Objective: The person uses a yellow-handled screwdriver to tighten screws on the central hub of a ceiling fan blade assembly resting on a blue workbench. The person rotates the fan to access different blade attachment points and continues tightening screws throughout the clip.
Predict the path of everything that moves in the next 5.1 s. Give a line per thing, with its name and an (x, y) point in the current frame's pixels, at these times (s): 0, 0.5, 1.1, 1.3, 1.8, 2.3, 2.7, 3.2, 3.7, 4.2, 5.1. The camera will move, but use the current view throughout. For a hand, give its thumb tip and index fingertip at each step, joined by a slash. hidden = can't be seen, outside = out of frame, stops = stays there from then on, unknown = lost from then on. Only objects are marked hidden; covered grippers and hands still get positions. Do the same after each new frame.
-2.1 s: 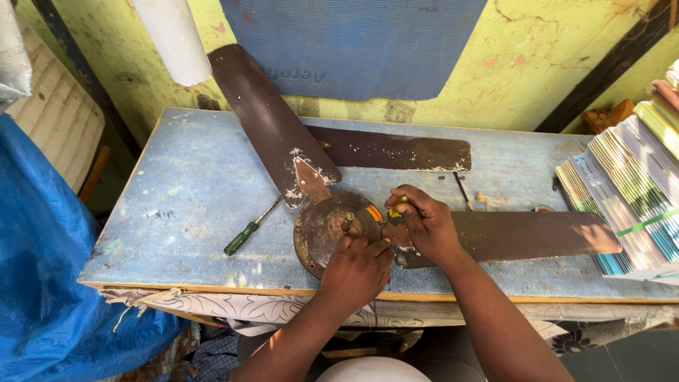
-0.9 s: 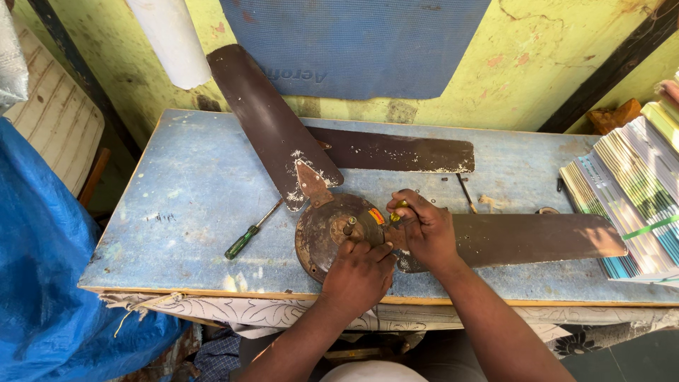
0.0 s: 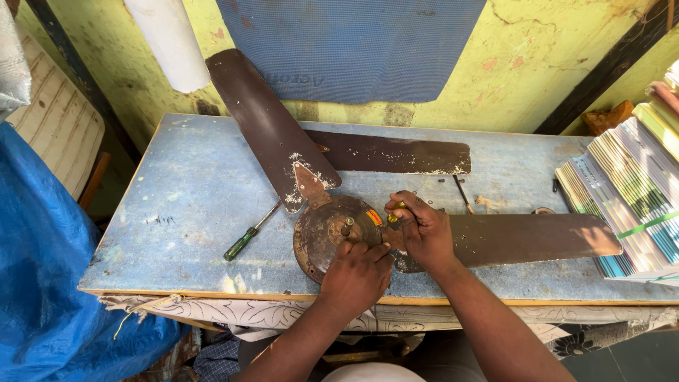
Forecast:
right hand: (394, 209)/(391, 196) (393, 208)/(391, 194) (392, 209)/(390, 195) (393, 209)/(389, 196) (398, 205)/(396, 191) (393, 208)/(392, 193) (392, 212)/(392, 196) (389, 207)/(394, 193) (390, 213)/(401, 186) (385, 218)/(384, 197) (387, 214)/(393, 193)

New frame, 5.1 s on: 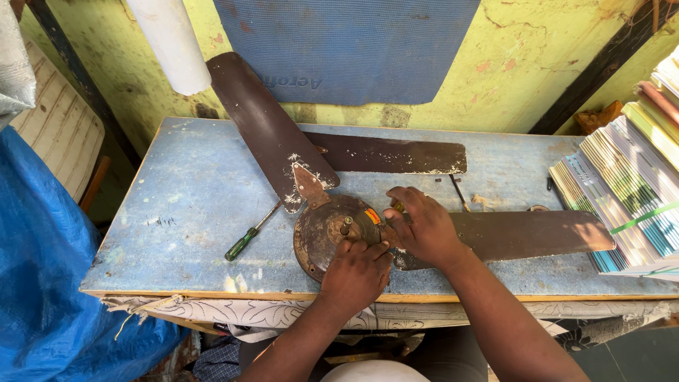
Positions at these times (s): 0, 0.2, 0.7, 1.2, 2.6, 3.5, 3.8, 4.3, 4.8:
yellow-handled screwdriver: (393, 212) (389, 216) (390, 216) (390, 216) (386, 220) (380, 222) stops
right hand: (386, 213)/(391, 191) (392, 210)/(382, 193) (390, 212)/(382, 193) (392, 211)/(384, 193) (385, 224)/(383, 208) (388, 226)/(375, 206) (382, 221)/(377, 207) (382, 224)/(378, 208) (382, 227)/(377, 208)

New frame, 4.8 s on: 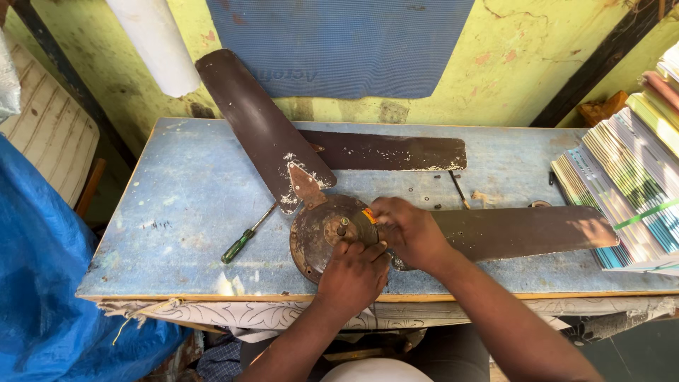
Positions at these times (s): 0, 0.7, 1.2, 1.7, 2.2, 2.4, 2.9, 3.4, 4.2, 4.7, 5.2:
yellow-handled screwdriver: (378, 221) (434, 220) (454, 222) (445, 192) (444, 198) (447, 183) (439, 173) (416, 186) (401, 238) (402, 239) (409, 246)
small dark screw: (437, 206) (437, 206) (437, 206) (437, 206) (439, 210) hidden hidden hidden (381, 254) stops
left hand: (384, 271)/(383, 262) (384, 272)/(385, 261) (385, 269)/(384, 261) (400, 282)/(368, 284) (395, 277)/(368, 284) (395, 278)/(369, 283) (395, 277)/(369, 282) (394, 276)/(369, 282) (380, 254)/(381, 244) stops
right hand: (380, 230)/(375, 210) (435, 210)/(434, 200) (438, 218)/(445, 215) (439, 198)/(438, 192) (441, 216)/(443, 206) (447, 200)/(446, 185) (439, 179)/(434, 174) (414, 194)/(416, 189) (383, 247)/(381, 247) (383, 247)/(379, 247) (391, 252)/(388, 243)

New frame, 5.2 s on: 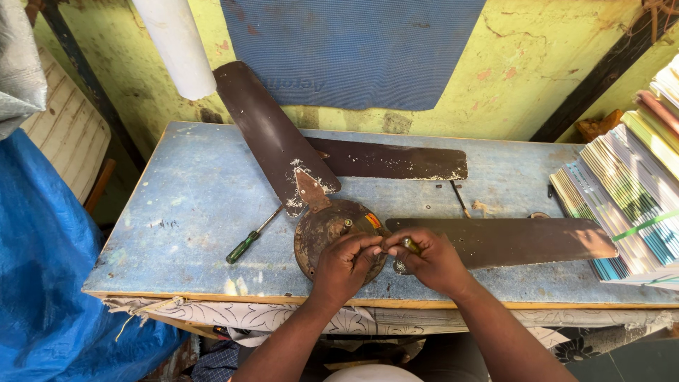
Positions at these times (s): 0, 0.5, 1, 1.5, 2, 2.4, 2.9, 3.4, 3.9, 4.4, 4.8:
yellow-handled screwdriver: (408, 245) (405, 246) (399, 262) (397, 267) (401, 263) (409, 249) (435, 226) (404, 235) (392, 234) (387, 231) (386, 240)
left hand: (379, 250)/(379, 240) (381, 252)/(381, 242) (383, 258)/(381, 251) (381, 259)/(382, 246) (377, 255)/(383, 244) (382, 259)/(385, 246) (385, 265)/(378, 257) (348, 265)/(357, 271) (345, 266)/(354, 271) stops
right hand: (391, 251)/(388, 242) (387, 250)/(385, 243) (405, 262)/(386, 251) (402, 255)/(388, 249) (382, 251)/(383, 244) (391, 244)/(393, 238) (416, 226)/(417, 220) (397, 248)/(392, 244) (389, 250)/(386, 246) (387, 250)/(386, 236) (389, 249)/(389, 240)

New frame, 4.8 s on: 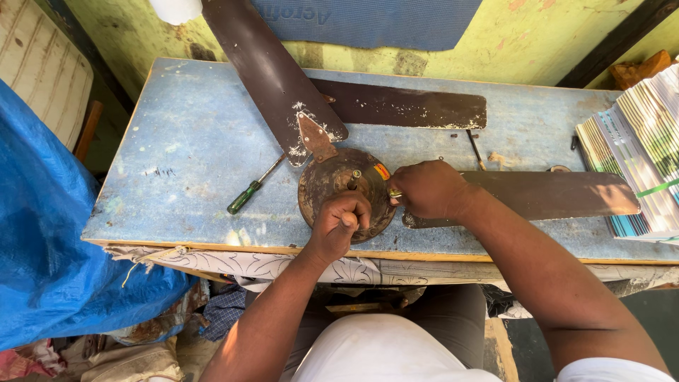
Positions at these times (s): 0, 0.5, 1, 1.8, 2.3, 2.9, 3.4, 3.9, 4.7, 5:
yellow-handled screwdriver: (395, 194) (396, 201) (396, 199) (405, 199) (400, 201) (405, 200) (425, 177) stops
left hand: (348, 220)/(360, 227) (349, 221)/(362, 226) (349, 219)/(362, 227) (349, 221)/(362, 227) (349, 222)/(363, 227) (349, 217)/(363, 225) (349, 220)/(362, 226) (382, 202)/(385, 184) (373, 201)/(379, 189) (374, 201)/(379, 189)
right hand: (398, 204)/(397, 194) (405, 207)/(398, 192) (391, 201)/(398, 195) (397, 207)/(399, 199) (393, 207)/(399, 194) (393, 210)/(394, 198) (404, 182)/(404, 174) (435, 174)/(436, 154) (429, 177)/(425, 158) (426, 179)/(426, 160)

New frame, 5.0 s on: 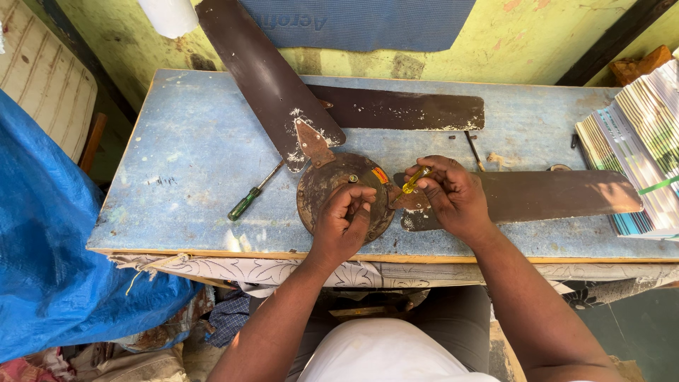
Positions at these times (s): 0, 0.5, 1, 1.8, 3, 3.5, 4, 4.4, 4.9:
yellow-handled screwdriver: (414, 183) (411, 183) (402, 188) (398, 185) (398, 187) (397, 188) (409, 183) stops
left hand: (368, 205)/(373, 193) (366, 205)/(370, 193) (361, 185)/(359, 169) (361, 182)/(348, 164) stops
right hand: (419, 182)/(418, 164) (402, 192)/(408, 169) (405, 191)/(399, 171) (394, 194)/(395, 167) (398, 187)/(394, 165) (400, 192)/(392, 174) (393, 192)/(405, 162) (392, 193)/(404, 164) (390, 195)/(409, 169)

